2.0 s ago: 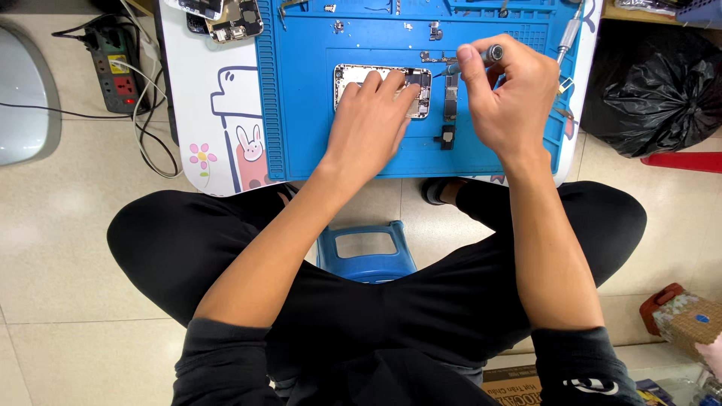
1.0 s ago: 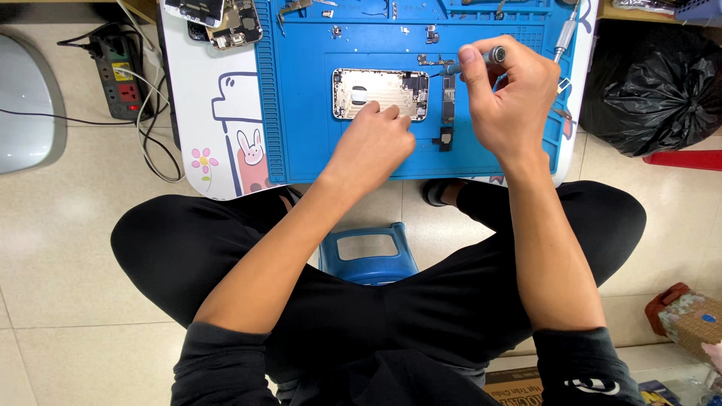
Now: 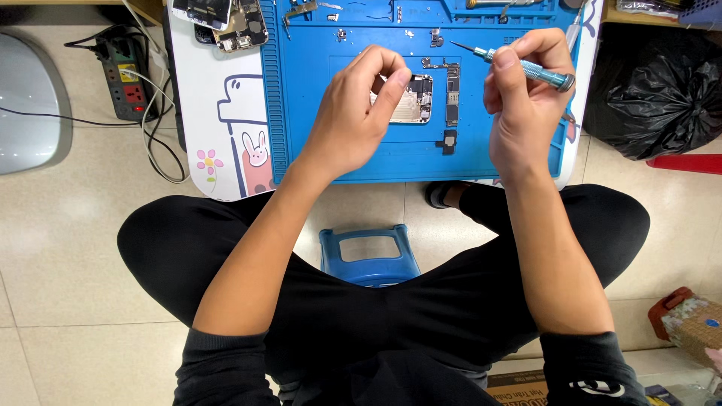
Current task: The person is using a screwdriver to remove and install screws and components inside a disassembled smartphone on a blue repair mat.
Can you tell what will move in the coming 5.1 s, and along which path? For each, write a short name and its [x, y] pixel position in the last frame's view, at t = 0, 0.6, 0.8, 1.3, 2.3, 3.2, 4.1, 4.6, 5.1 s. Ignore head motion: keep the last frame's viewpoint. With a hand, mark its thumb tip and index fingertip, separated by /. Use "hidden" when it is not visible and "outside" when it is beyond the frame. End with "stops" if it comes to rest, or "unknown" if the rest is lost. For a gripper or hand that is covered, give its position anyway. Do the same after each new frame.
light blue precision screwdriver: [514, 65] [504, 76] [504, 81] [505, 84] [506, 84] [505, 84] [498, 68] [466, 76] [460, 78]
left hand: [406, 72]/[401, 86] [420, 82]/[428, 94] [422, 83]/[432, 95] [426, 87]/[436, 97] [428, 89]/[435, 97] [427, 89]/[434, 99] [409, 121]/[411, 99] [401, 119]/[418, 98] [398, 123]/[417, 100]
right hand: [503, 50]/[514, 59] [475, 76]/[483, 68] [476, 74]/[482, 74] [474, 76]/[481, 74] [475, 76]/[480, 75] [473, 77]/[478, 76] [471, 56]/[477, 64] [441, 76]/[450, 86] [437, 78]/[445, 86]

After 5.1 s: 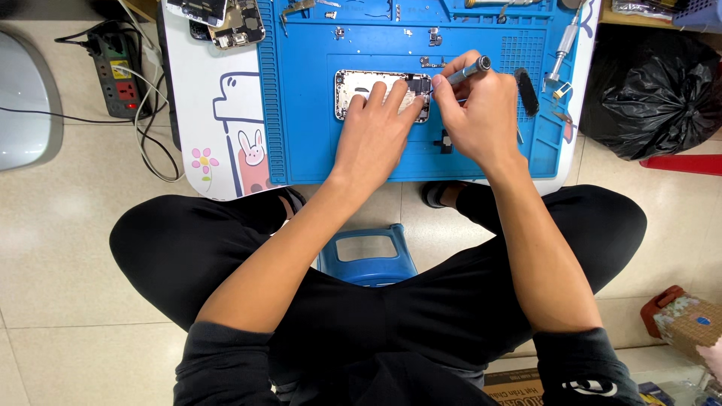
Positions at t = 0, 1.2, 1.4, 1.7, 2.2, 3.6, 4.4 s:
light blue precision screwdriver: [459, 77] [452, 80] [451, 83] [452, 80] [449, 79] [439, 78] hidden
right hand: [436, 76]/[443, 84] [431, 80]/[438, 86] [428, 80]/[438, 85] [430, 88]/[454, 57] [438, 77]/[440, 70] [441, 78]/[435, 68] [435, 76]/[438, 64]

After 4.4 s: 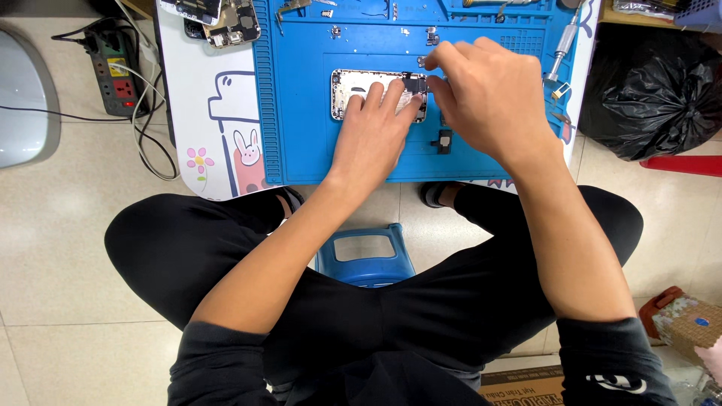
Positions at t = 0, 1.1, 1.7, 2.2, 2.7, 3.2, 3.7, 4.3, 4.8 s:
left hand: [395, 128]/[416, 93] [394, 129]/[415, 95] [395, 130]/[416, 94] [396, 129]/[415, 95] [396, 127]/[407, 104] stops

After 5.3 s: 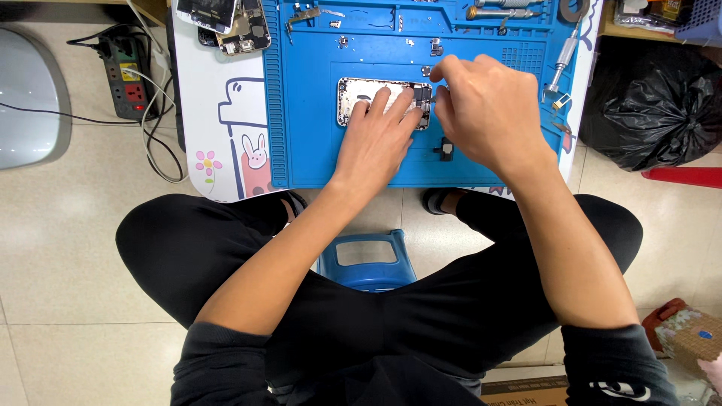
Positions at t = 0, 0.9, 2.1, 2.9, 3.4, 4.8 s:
light blue precision screwdriver: hidden hidden hidden [503, 104] [508, 81] [516, 74]
left hand: [407, 137]/[413, 113] [405, 137]/[413, 112] [406, 137]/[413, 110] [403, 143]/[419, 107] [386, 125]/[409, 115] [428, 95]/[433, 105]
right hand: [446, 84]/[441, 76] [430, 81]/[441, 83] [438, 75]/[453, 82] [486, 89]/[500, 78] [506, 67]/[508, 75] [505, 79]/[515, 64]

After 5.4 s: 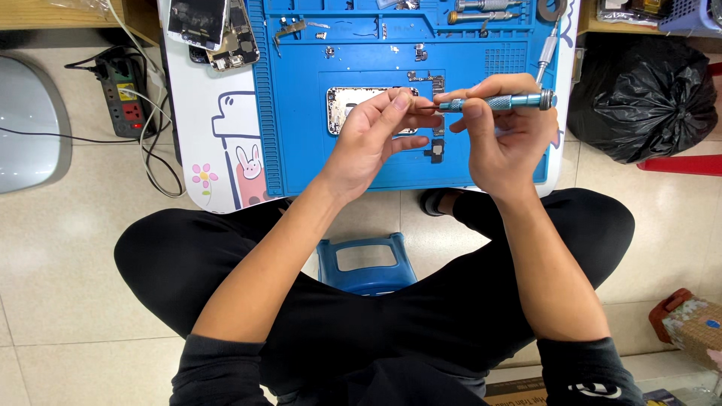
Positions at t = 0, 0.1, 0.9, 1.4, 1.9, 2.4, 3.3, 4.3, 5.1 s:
light blue precision screwdriver: [487, 104] [486, 103] [481, 104] [481, 103] [494, 86] [448, 101] [437, 106] [433, 108] [431, 105]
left hand: [406, 98]/[429, 103] [408, 99]/[429, 104] [410, 100]/[429, 106] [409, 102]/[428, 106] [403, 120]/[400, 102] [402, 139]/[396, 100] [405, 143]/[396, 98] [403, 147]/[402, 108] [403, 148]/[403, 106]
right hand: [474, 99]/[473, 93] [470, 98]/[472, 92] [463, 99]/[463, 92] [463, 99]/[466, 92] [483, 79]/[479, 78] [433, 99]/[440, 99] [423, 106]/[429, 104] [417, 105]/[420, 108] [435, 97]/[431, 94]

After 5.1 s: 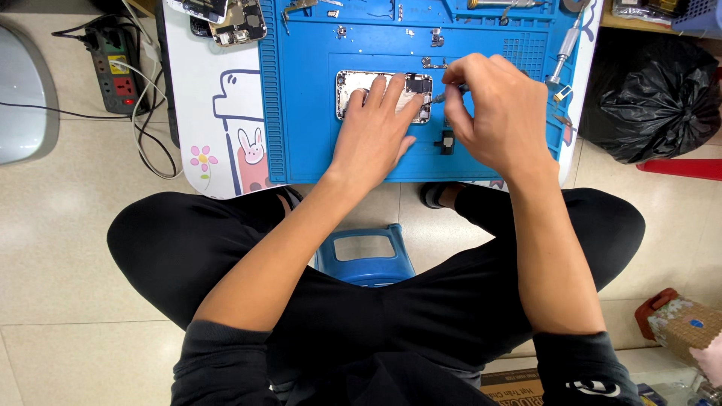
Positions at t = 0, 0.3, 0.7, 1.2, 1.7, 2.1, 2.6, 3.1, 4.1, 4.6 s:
right hand: [454, 85]/[450, 81] [446, 77]/[448, 77] [434, 79]/[439, 79] [449, 87]/[444, 78] [440, 85]/[444, 84] [440, 81]/[446, 83] [440, 92]/[441, 92] [436, 81]/[447, 82] [440, 84]/[444, 86] [449, 89]/[439, 76]

